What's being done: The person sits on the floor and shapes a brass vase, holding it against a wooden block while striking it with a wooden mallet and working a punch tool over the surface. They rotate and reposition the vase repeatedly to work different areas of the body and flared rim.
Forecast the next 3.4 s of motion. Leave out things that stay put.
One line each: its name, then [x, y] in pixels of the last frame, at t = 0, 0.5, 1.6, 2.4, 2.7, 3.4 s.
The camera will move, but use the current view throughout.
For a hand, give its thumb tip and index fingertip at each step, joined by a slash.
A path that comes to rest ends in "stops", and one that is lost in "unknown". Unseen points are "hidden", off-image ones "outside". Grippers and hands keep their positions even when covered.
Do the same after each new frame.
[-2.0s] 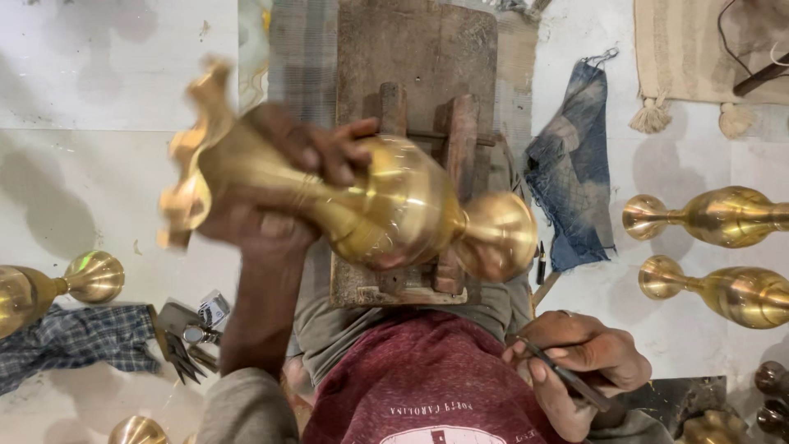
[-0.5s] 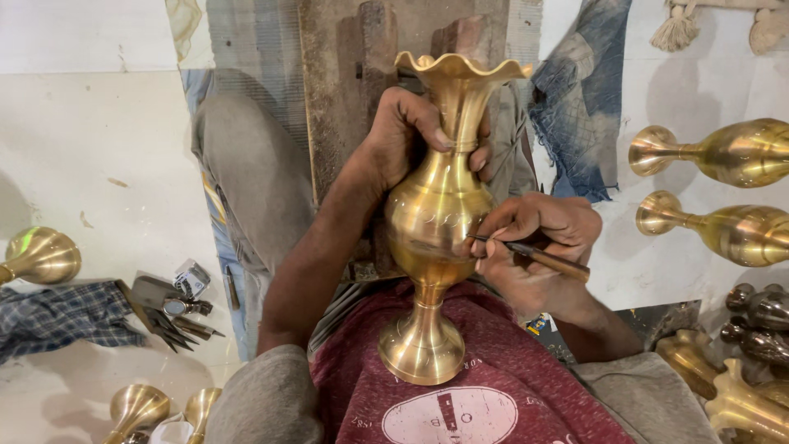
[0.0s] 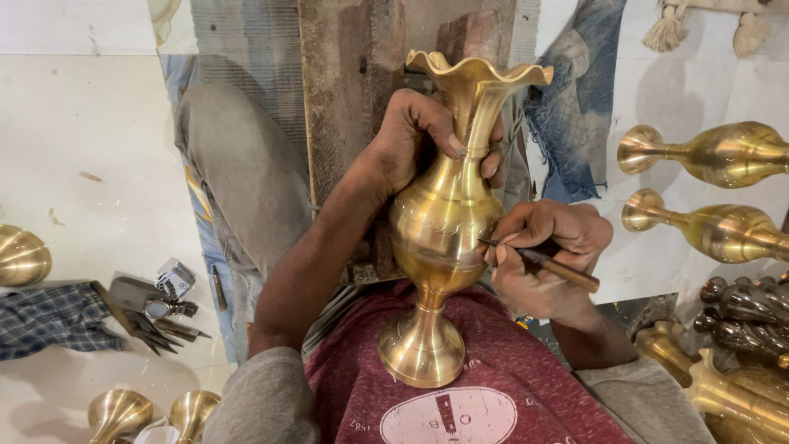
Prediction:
brass vase with fluted rim: [446, 227] [445, 227] [437, 229] [435, 224] [435, 232] [768, 131]
slim metal engraving tool: [542, 261] [540, 279] [531, 302] [561, 291] hidden hidden
left hand: [448, 139]/[496, 136] [449, 139]/[497, 133] [450, 136]/[501, 134] [456, 143]/[506, 133] [465, 154]/[518, 103] [243, 186]/[256, 148]
right hand: [498, 241]/[523, 249] [498, 252]/[517, 263] [489, 276]/[513, 284] [550, 278]/[528, 253] [500, 203]/[503, 158] outside

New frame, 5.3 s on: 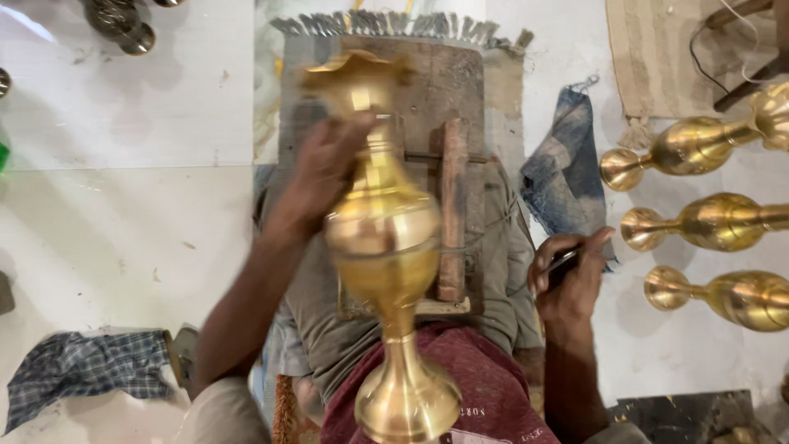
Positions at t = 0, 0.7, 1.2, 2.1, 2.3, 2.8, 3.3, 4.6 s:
brass vase with fluted rim: [383, 241] [437, 223] [434, 218] stops
slim metal engraving tool: [563, 260] [498, 249] [485, 229] [471, 224] [471, 229] [472, 235] [470, 241] [482, 222]
left hand: [350, 134]/[359, 144] [456, 137]/[429, 161] [445, 134]/[435, 143] [440, 134]/[433, 141] [441, 135]/[431, 143] [441, 133]/[433, 138] [443, 133]/[433, 140] [407, 147]/[408, 140]
right hand: [610, 237]/[557, 255] [480, 240]/[482, 235] [467, 225]/[470, 218] [441, 209]/[456, 216] [437, 212]/[458, 223] [441, 216]/[457, 220] [444, 224]/[458, 227] [497, 225]/[496, 212]

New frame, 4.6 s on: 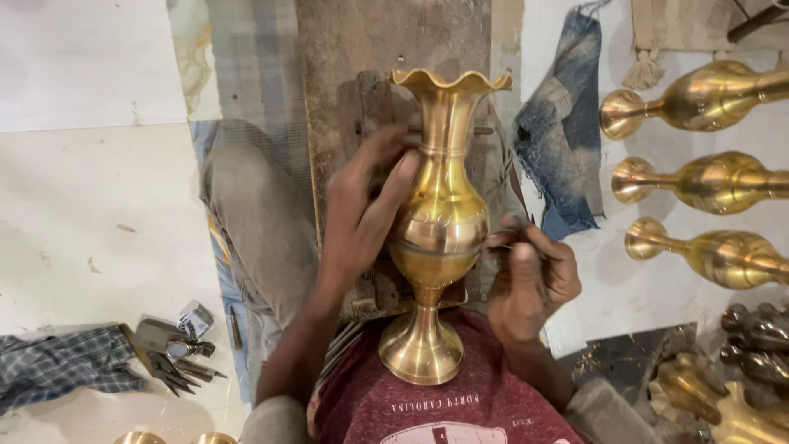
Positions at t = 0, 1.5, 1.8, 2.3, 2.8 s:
brass vase with fluted rim: [438, 226] [552, 293] [546, 305] [545, 332] [556, 326]
slim metal engraving tool: [505, 247] [684, 275] [668, 278] [651, 274] [646, 252]
left hand: [413, 163]/[408, 134] [522, 399]/[497, 200] [504, 400]/[499, 230] outside/[513, 266] outside/[531, 258]
right hand: [525, 253]/[523, 235] [563, 386]/[689, 132] [542, 376]/[634, 162] [541, 381]/[608, 171] [552, 366]/[628, 144]

